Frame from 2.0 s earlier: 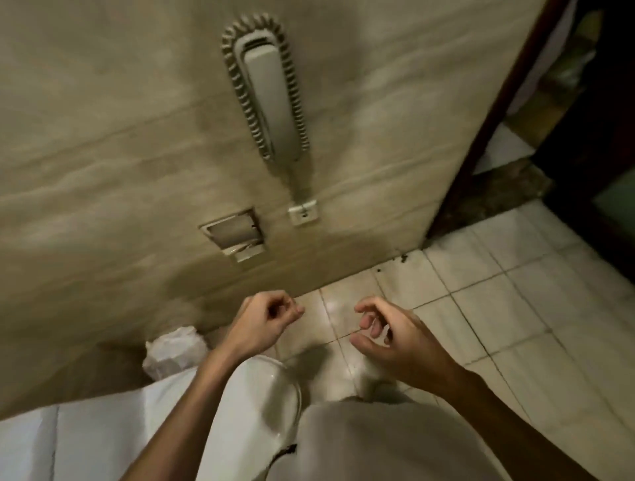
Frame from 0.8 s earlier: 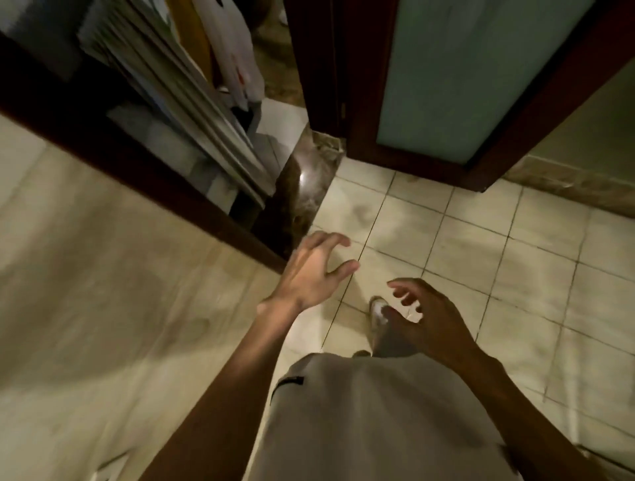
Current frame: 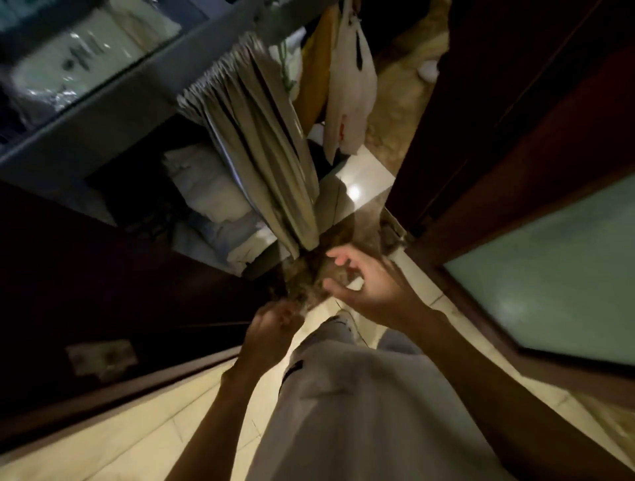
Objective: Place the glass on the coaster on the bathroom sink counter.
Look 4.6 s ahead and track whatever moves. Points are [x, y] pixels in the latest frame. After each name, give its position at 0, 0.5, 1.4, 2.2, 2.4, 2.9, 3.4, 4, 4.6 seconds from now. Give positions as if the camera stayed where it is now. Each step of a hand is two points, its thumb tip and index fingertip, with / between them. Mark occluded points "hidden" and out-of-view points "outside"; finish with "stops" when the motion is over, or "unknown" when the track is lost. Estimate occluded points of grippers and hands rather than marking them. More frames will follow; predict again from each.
clear drinking glass: hidden hidden outside outside outside outside [379, 276] outside outside
clear drinking glass: hidden hidden outside outside outside outside [286, 250] outside outside
left hand: [302, 319]/[297, 319] [251, 102]/[246, 103] outside outside outside outside [394, 260]/[310, 372] outside outside
right hand: [326, 283]/[327, 259] [305, 163]/[297, 149] outside outside outside outside [236, 251]/[237, 302] outside outside

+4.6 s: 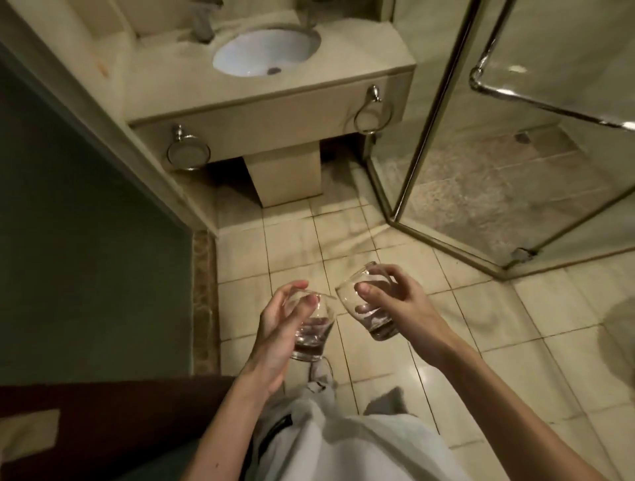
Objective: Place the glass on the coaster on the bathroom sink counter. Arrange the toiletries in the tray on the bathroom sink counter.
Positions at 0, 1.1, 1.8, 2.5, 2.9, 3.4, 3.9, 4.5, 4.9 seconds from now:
clear drinking glass: [310, 325] [305, 49] outside outside outside outside outside stops
clear drinking glass: [371, 301] [355, 53] outside outside stops
left hand: [320, 296]/[312, 283] [320, 29]/[300, 15] outside outside outside outside outside outside outside
right hand: [362, 287]/[366, 266] [342, 30]/[359, 27] outside outside outside outside outside outside [292, 13]/[294, 19]

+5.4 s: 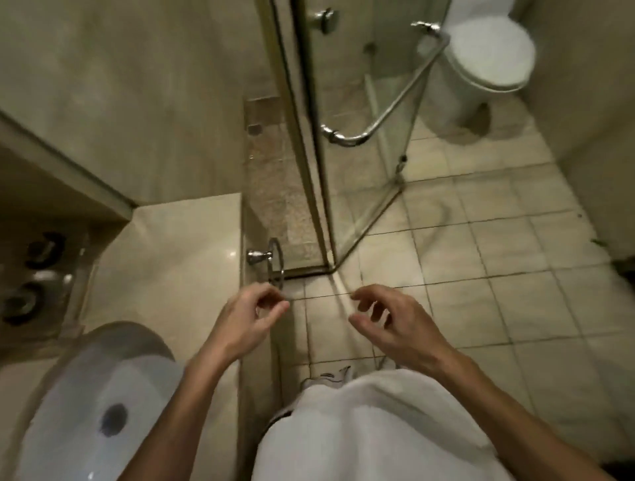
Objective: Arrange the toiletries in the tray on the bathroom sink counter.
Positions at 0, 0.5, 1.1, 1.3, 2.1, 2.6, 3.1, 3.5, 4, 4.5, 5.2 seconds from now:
left hand: [287, 306]/[285, 308] [599, 268]/[579, 257] outside/[615, 238] outside outside outside outside outside outside outside outside
right hand: [350, 315]/[349, 300] [576, 342]/[579, 331] outside outside outside outside outside outside outside outside outside

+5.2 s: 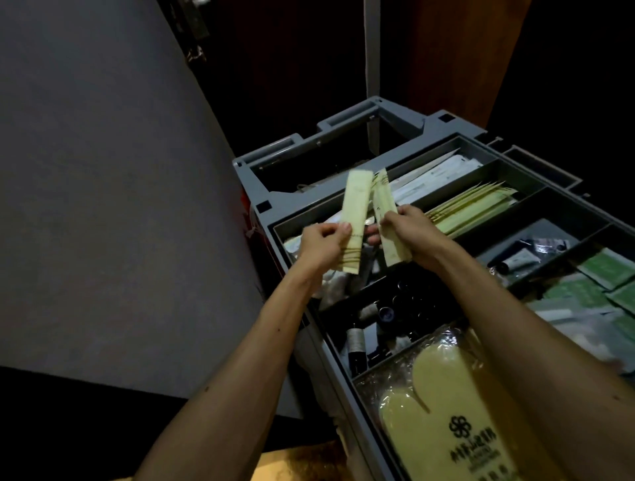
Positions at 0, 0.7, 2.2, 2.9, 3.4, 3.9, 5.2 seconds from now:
yellow striped toiletry packet: [354, 220] [394, 244] outside outside outside outside outside
yellow striped toiletry packet: [388, 216] [413, 213] outside outside outside outside hidden
white toiletry packets: [310, 236] [335, 221] outside outside outside outside outside
left hand: [347, 224]/[351, 231] [344, 235]/[329, 226] outside outside outside outside outside
right hand: [383, 222]/[378, 219] [394, 223]/[404, 214] outside outside outside outside outside

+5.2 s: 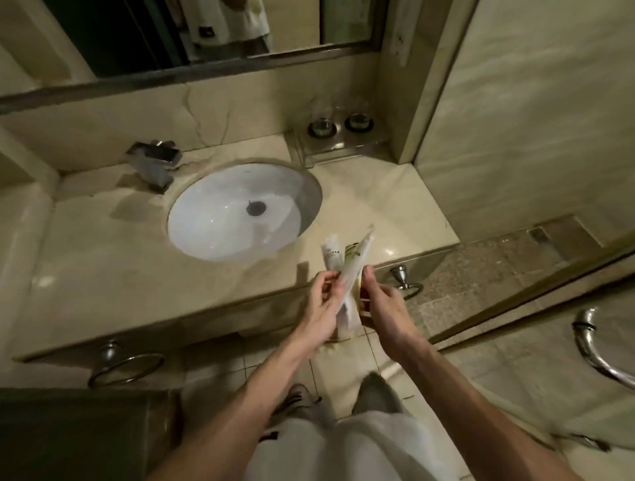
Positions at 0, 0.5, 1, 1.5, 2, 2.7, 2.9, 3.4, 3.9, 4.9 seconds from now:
clear acrylic drawer tray: [345, 146] [345, 146] [345, 146] [345, 146] [345, 154] [358, 182] stops
yellow striped toiletry packet: [352, 288] [331, 258] [338, 248] [338, 248] [338, 248] [338, 248] [338, 248] [354, 232] [345, 238] [353, 174]
white toiletry packets: [345, 281] [349, 239] [350, 227] [347, 222] [347, 222] [347, 222] [347, 222] [356, 219] [356, 216] [401, 181]
left hand: [343, 279]/[346, 275] [348, 233]/[347, 229] [345, 210]/[342, 213] [313, 148]/[320, 164] [315, 157]/[327, 168] [323, 199]/[321, 204] [329, 196]/[320, 197] [350, 248]/[347, 223] [354, 231]/[350, 217] [339, 168]/[343, 169]
right hand: [360, 269]/[343, 285] [354, 242]/[352, 250] [356, 221]/[361, 243] [359, 141]/[355, 153] [366, 153]/[357, 167] [382, 190]/[382, 207] [388, 192]/[390, 205] [373, 222]/[368, 237] [361, 220]/[351, 234] [388, 180]/[376, 189]

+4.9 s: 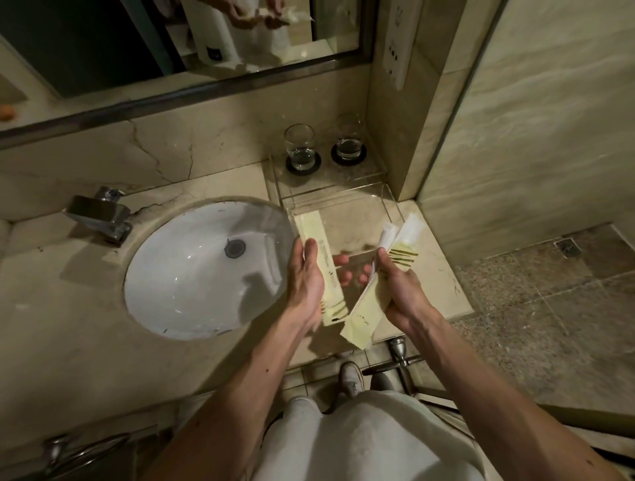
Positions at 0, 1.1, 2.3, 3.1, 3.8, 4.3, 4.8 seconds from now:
yellow striped toiletry packet: [321, 266] [332, 197] [330, 168] stops
yellow striped toiletry packet: [378, 296] [379, 251] [367, 246] [337, 222] [333, 218] [331, 216] hidden
white toiletry packets: [391, 260] [394, 222] [385, 221] [386, 248] [378, 188] [389, 228] [386, 237]
left hand: [311, 240]/[318, 235] [313, 215]/[315, 214] [360, 255]/[352, 264] [320, 228]/[316, 228] [355, 179]/[355, 158] [338, 227]/[338, 229] [320, 218]/[317, 223]
right hand: [376, 251]/[362, 260] [379, 215]/[375, 222] [383, 214]/[370, 222] [389, 225]/[375, 235] [350, 196]/[361, 205] [373, 213]/[371, 218] [382, 220]/[374, 227]

